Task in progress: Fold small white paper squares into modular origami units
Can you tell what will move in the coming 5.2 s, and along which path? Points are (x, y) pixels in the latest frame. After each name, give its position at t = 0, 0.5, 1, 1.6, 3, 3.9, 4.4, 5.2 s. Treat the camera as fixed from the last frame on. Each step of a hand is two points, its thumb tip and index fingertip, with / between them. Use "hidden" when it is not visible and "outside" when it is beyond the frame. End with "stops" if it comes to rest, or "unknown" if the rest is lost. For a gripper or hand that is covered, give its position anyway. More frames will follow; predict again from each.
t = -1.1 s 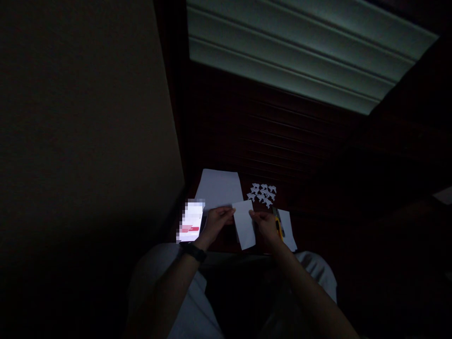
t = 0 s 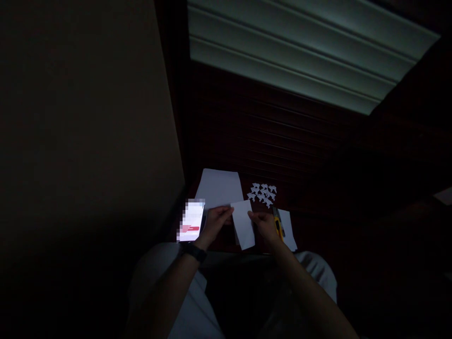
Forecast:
folded white paper: (243, 224) (243, 223) (241, 220) (242, 219) (242, 215) (242, 215) (240, 212) (231, 215)
right hand: (252, 214)/(252, 222) (252, 213)/(250, 219) (251, 213)/(250, 220) (251, 214)/(251, 223) (251, 216)/(252, 223) (251, 219)/(254, 229) (250, 220)/(255, 229) (243, 223)/(245, 231)

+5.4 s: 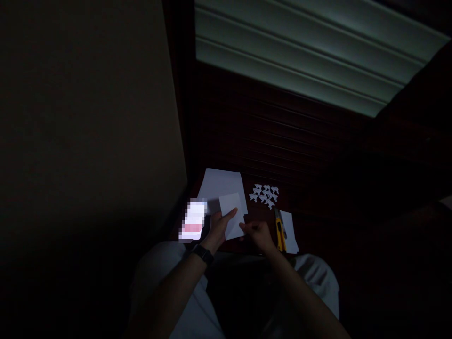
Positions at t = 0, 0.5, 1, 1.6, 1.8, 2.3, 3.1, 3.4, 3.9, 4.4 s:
folded white paper: (232, 217) (234, 215) (244, 223) (243, 230) (243, 230) (243, 236) (244, 220) (251, 220) stops
left hand: (236, 211)/(236, 208) (237, 212)/(237, 208) (249, 230)/(246, 217) (248, 237)/(247, 226) (247, 238)/(247, 226) (246, 246)/(248, 234) (242, 214)/(244, 209) (252, 223)/(255, 223) (241, 222)/(241, 227) (250, 223)/(254, 225)
right hand: (244, 224)/(244, 232) (254, 222)/(253, 226) (253, 216)/(255, 218) (269, 206)/(269, 205) (259, 218)/(259, 208) (264, 224)/(256, 214) (262, 219)/(259, 219) (260, 221)/(258, 223) (267, 218)/(261, 220) (263, 224)/(258, 223)

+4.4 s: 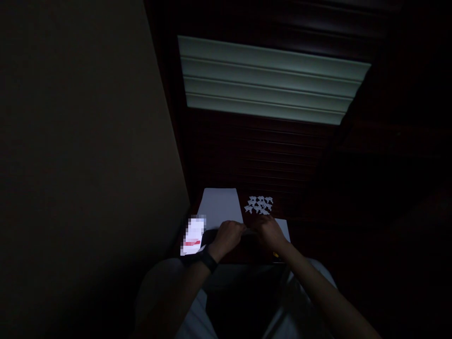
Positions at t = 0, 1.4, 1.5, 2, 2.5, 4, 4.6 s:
folded white paper: (247, 231) (241, 239) (241, 239) (242, 242) (243, 242) (243, 243) (243, 249)
left hand: (245, 232)/(250, 234) (234, 235)/(234, 238) (234, 236)/(235, 238) (235, 238)/(237, 236) (233, 231)/(235, 229) (236, 237)/(236, 234) (238, 241)/(238, 239)
right hand: (259, 231)/(254, 231) (248, 236)/(251, 244) (248, 236)/(251, 244) (250, 239)/(247, 239) (251, 239)/(247, 236) (246, 240)/(246, 237) (246, 239)/(248, 241)

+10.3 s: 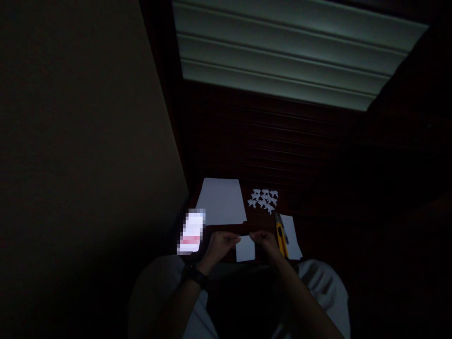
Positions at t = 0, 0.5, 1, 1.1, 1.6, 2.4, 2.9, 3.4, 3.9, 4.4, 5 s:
right hand: (253, 235)/(252, 237) (251, 236)/(252, 242) (251, 237)/(254, 245) (250, 238)/(255, 246) (249, 238)/(253, 247) (251, 236)/(253, 241) (250, 238)/(252, 242) unknown

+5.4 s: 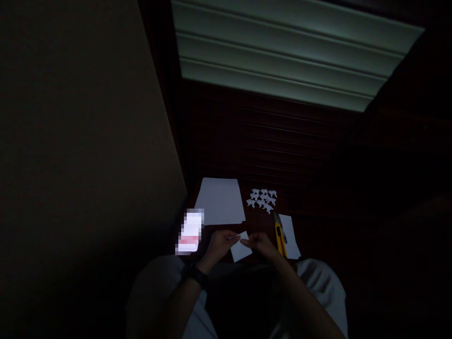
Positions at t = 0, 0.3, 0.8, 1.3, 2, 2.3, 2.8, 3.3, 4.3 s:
folded white paper: (241, 247) (241, 249) (239, 264) (238, 262) (237, 262) (236, 263) (233, 253) (227, 249) (230, 235)
left hand: (239, 236)/(239, 237) (240, 237)/(241, 238) (243, 242)/(240, 250) (241, 239)/(237, 247) (241, 239)/(236, 247) (240, 239)/(235, 247) (234, 232)/(232, 240) (235, 236)/(241, 243) (228, 223)/(230, 229)
right hand: (245, 242)/(250, 246) (244, 240)/(248, 247) (242, 251)/(244, 252) (243, 249)/(248, 253) (246, 243)/(244, 246) (244, 246)/(242, 248) (253, 248)/(249, 251) (240, 243)/(238, 241) (257, 234)/(257, 237)

